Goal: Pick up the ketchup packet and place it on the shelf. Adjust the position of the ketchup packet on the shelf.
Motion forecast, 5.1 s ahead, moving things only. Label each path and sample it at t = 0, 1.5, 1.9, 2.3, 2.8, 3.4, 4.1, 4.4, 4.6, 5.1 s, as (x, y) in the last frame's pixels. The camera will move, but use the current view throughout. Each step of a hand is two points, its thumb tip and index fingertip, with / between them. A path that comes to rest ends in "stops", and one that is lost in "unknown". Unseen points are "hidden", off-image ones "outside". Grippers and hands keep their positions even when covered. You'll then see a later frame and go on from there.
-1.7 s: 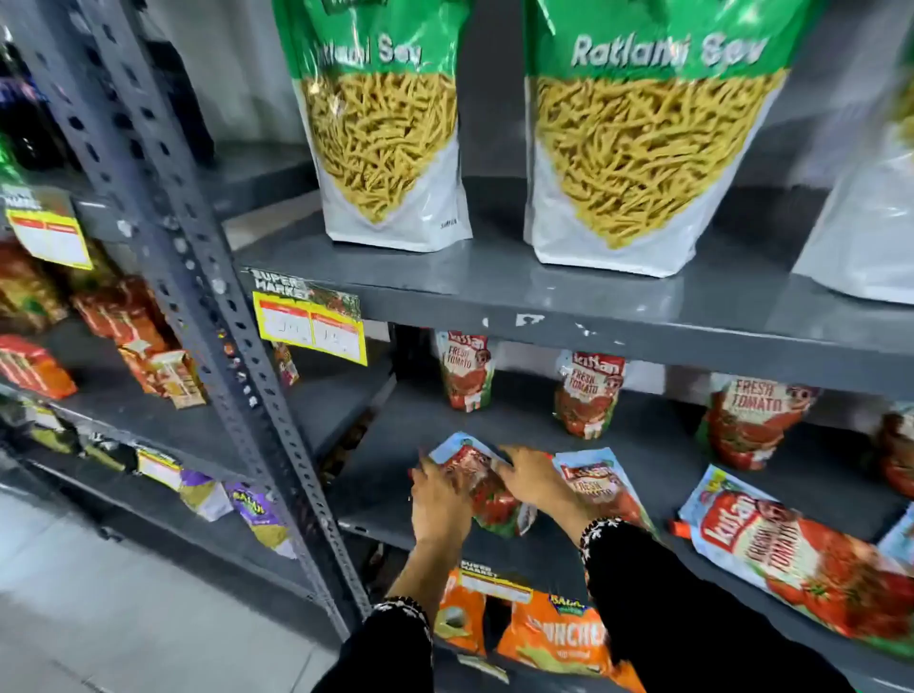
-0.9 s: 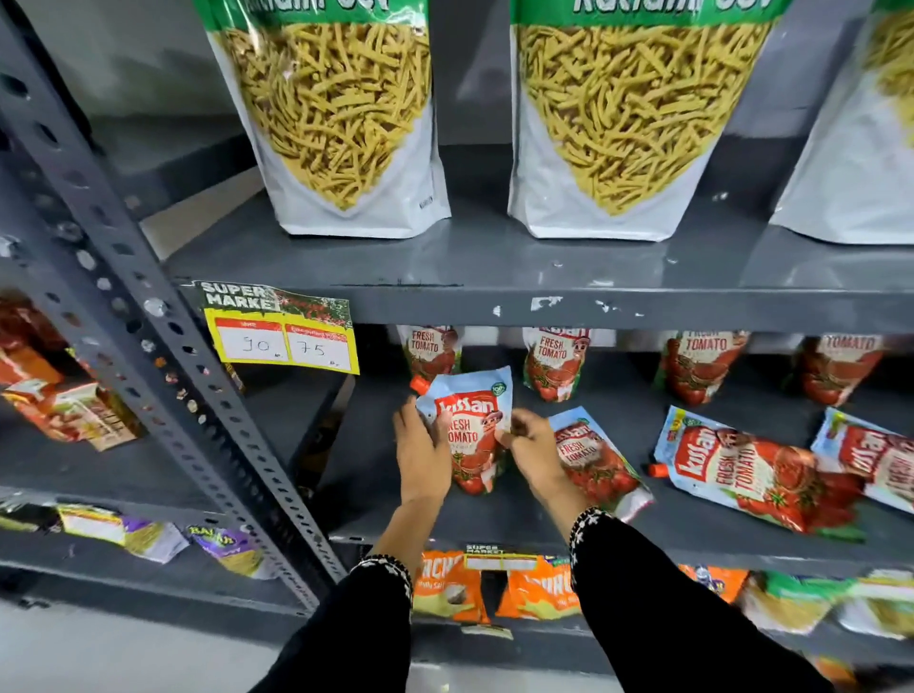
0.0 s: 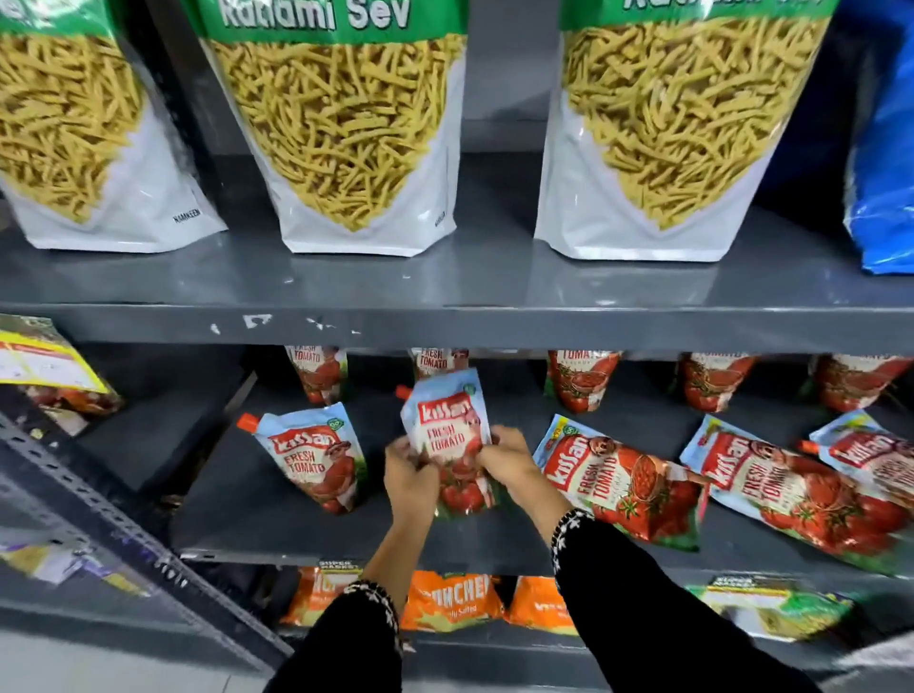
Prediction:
large Kissan ketchup pouch: (626, 483) (615, 434) (622, 431) stops
large Kissan ketchup pouch: (793, 493) (793, 493) (766, 489) (776, 490) (795, 435) (807, 428) stops
large Kissan ketchup pouch: (871, 454) (871, 454) (871, 454) (871, 454) (871, 454) (871, 478) outside outside outside outside
left hand: (434, 466)/(416, 449) (565, 433)/(560, 438) (693, 473)/(703, 496) (736, 488)/(726, 493) (761, 427)/(743, 434) (912, 476)/(889, 485) outside/(911, 443) outside outside (801, 470)/(764, 488)
right hand: (468, 465)/(470, 449) (650, 465)/(645, 443) (804, 460)/(804, 455) (831, 459)/(818, 468) (846, 471)/(822, 452) outside outside outside outside (901, 508)/(903, 504)

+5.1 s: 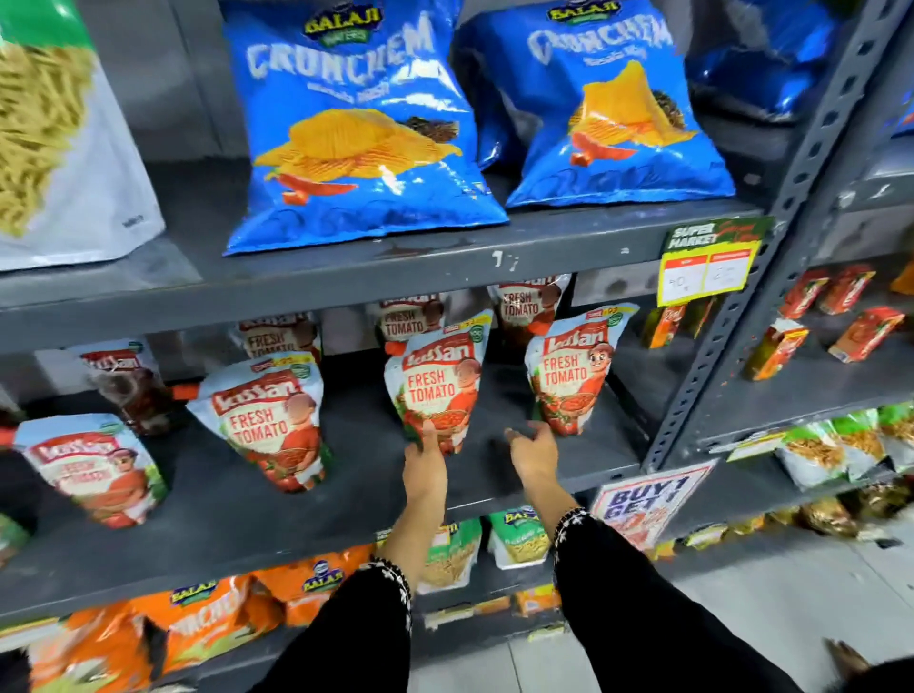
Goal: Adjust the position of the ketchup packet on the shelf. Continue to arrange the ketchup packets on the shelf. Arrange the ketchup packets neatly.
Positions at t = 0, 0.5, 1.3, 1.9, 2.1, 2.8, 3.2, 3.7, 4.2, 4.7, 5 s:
left hand: (424, 422)/(425, 442) (406, 396)/(413, 406) (391, 399)/(398, 411) (334, 436)/(346, 456) (271, 456)/(295, 477) (229, 430)/(262, 446) (233, 425)/(256, 441) (212, 440)/(234, 460) (51, 502)/(60, 520) (39, 462)/(75, 468) (39, 462)/(81, 472)
right hand: (509, 434)/(523, 431) (458, 398)/(457, 388) (449, 405)/(447, 404) (437, 437)/(451, 444) (371, 454)/(393, 454) (300, 429)/(306, 426) (303, 435)/(299, 439) (309, 441)/(342, 437) (212, 490)/(242, 485) (116, 473)/(127, 461) (112, 469)/(134, 461)

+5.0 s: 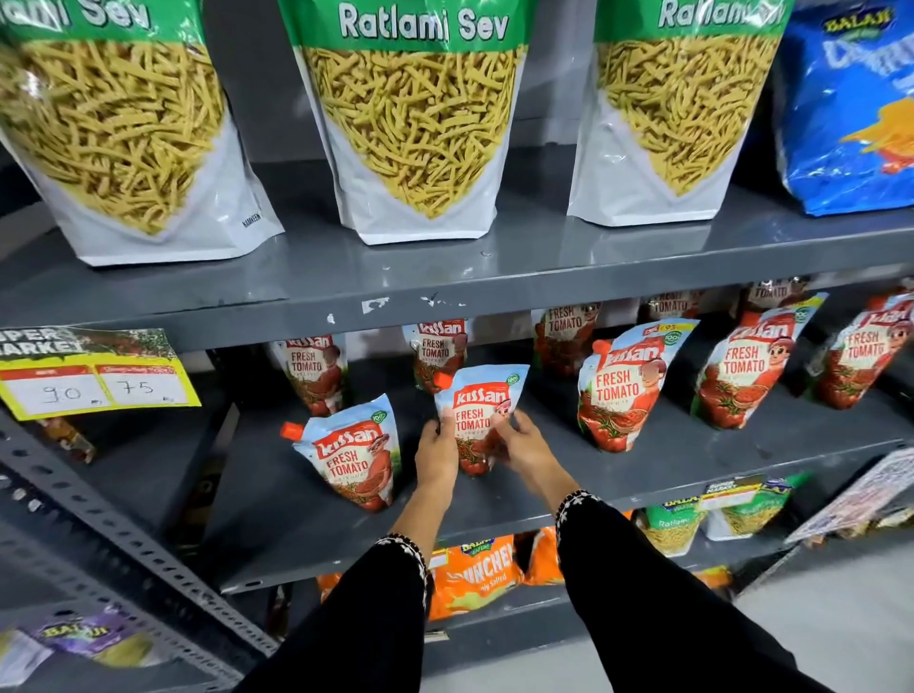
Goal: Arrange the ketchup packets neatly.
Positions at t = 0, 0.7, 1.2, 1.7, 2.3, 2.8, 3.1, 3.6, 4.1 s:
small Kissan ketchup pouch: (353, 456) (353, 456) (353, 456) (363, 448) (350, 453) (304, 456) (304, 456) (306, 451) (292, 453)
small Kissan ketchup pouch: (478, 417) (460, 423) (459, 424) (463, 420) (458, 425) stops
left hand: (447, 408)/(447, 422) (427, 413)/(419, 424) (417, 436)/(419, 452) (336, 467)/(334, 496) (314, 458)/(322, 465) (262, 458)/(279, 466) (267, 457)/(281, 465) (272, 451)/(284, 458) (280, 482)/(284, 478)
right hand: (493, 418)/(490, 414) (476, 419)/(475, 423) (478, 427)/(498, 425) (431, 467)/(445, 470) (356, 475)/(376, 459) (316, 484)/(328, 464) (305, 487)/(329, 467) (314, 487)/(332, 459) (321, 490)/(370, 457)

